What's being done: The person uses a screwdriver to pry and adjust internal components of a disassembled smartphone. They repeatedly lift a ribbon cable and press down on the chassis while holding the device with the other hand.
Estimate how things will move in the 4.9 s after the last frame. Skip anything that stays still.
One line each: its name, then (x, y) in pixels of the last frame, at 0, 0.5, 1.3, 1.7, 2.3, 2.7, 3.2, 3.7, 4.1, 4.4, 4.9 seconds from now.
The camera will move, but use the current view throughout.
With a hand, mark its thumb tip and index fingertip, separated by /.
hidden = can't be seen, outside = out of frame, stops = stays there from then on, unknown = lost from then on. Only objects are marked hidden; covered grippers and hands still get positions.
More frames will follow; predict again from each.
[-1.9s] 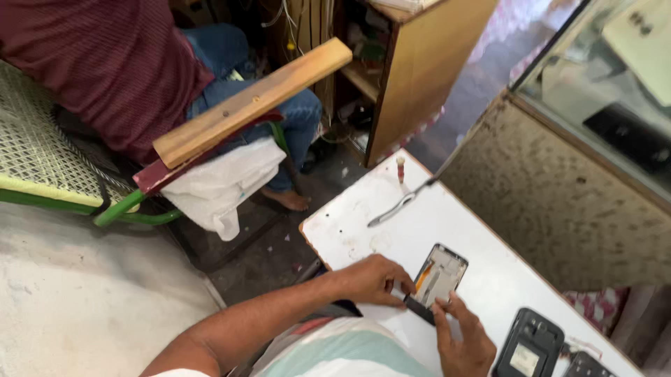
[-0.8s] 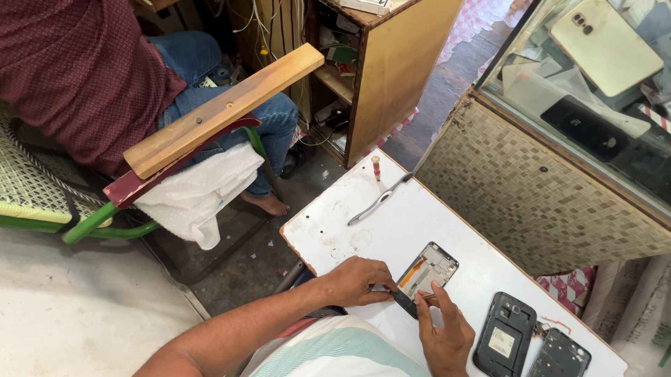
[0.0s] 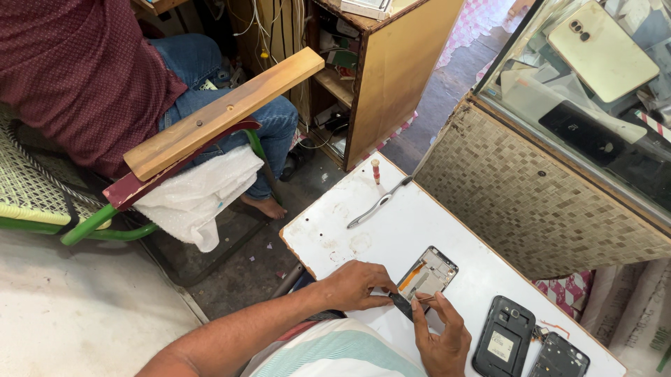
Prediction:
right hand: (416, 307)/(440, 291) (418, 306)/(443, 291) (415, 307)/(440, 287) (412, 308)/(433, 287) (411, 308)/(427, 285) (410, 305)/(431, 285) (404, 312)/(426, 286) (409, 307)/(436, 289) stops

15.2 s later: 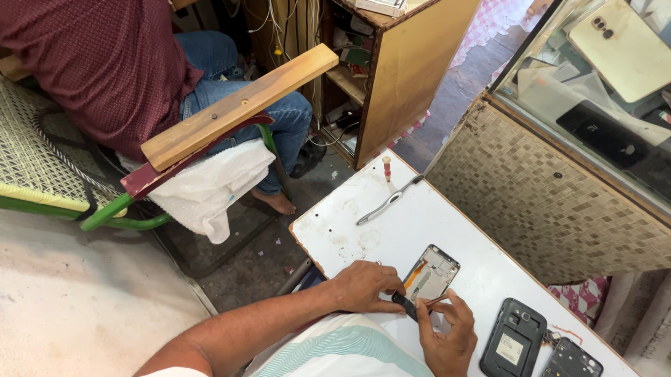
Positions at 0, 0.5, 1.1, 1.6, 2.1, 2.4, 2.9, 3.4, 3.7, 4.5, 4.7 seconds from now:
copper-coloured precision screwdriver: (436, 299) (446, 302) (493, 306) (472, 309) (478, 308) (453, 294) (448, 297) (459, 308) (454, 301) stops
open phone chassis with orange ribbon cable: (428, 281) (428, 277) (430, 271) stops
small black plastic phone part: (405, 305) (408, 303) hidden hidden hidden (421, 302) stops
left hand: (402, 314)/(396, 298) (398, 306)/(401, 292) (403, 285)/(402, 273) (401, 282)/(400, 271) (409, 298)/(415, 282) (418, 315)/(425, 299) (412, 313)/(413, 307) (408, 316)/(409, 311) (412, 310)/(415, 303) stops
right hand: (420, 307)/(452, 289) (425, 307)/(463, 293) (481, 304)/(516, 303) (463, 308)/(494, 303) (470, 307)/(507, 302) (448, 293)/(479, 281) (442, 297)/(471, 287) (443, 309)/(479, 301) (442, 301)/(477, 294) stops

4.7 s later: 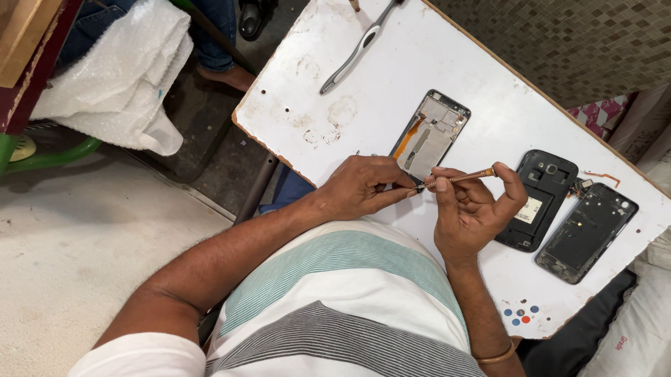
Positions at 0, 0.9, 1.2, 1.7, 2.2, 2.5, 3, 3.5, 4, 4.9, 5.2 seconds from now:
right hand: (445, 179)/(492, 164) (445, 182)/(492, 171) (454, 180)/(503, 170) (453, 181)/(501, 167) (452, 181)/(499, 171) (447, 183)/(497, 174) (439, 185)/(494, 169) (438, 185)/(493, 167) (449, 180)/(503, 165) (429, 186)/(484, 170) (433, 187)/(486, 169)

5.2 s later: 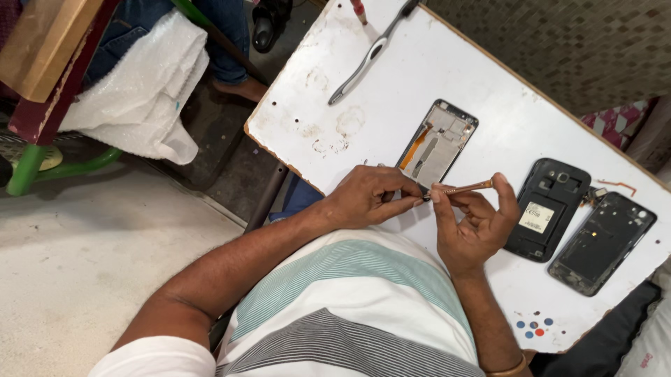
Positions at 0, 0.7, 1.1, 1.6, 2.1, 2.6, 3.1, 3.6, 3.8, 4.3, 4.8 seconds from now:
copper-coloured precision screwdriver: (463, 188) (452, 200) (455, 201) (451, 203) (449, 203) (465, 201) (480, 198) (477, 183) (482, 181) (481, 179) (515, 199)
small black plastic phone part: (424, 197) (421, 213) (421, 217) (419, 220) (418, 220) (422, 220) (283, 74) hidden hidden hidden (261, 113)
left hand: (415, 206)/(418, 196) (414, 219)/(415, 207) (414, 223)/(415, 214) (415, 227)/(414, 220) (414, 226)/(414, 219) (419, 235)/(418, 210) (300, 75)/(286, 67) (285, 96)/(278, 114) (281, 101)/(276, 119) (265, 88)/(276, 101) (284, 100)/(272, 89)
right hand: (441, 192)/(493, 174) (434, 209)/(485, 182) (434, 210)/(485, 183) (430, 211)/(479, 183) (431, 211)/(477, 183) (445, 210)/(501, 184) (458, 205)/(516, 184) (450, 192)/(460, 191) (453, 188)/(464, 192) (452, 185)/(461, 189) (494, 203)/(559, 182)

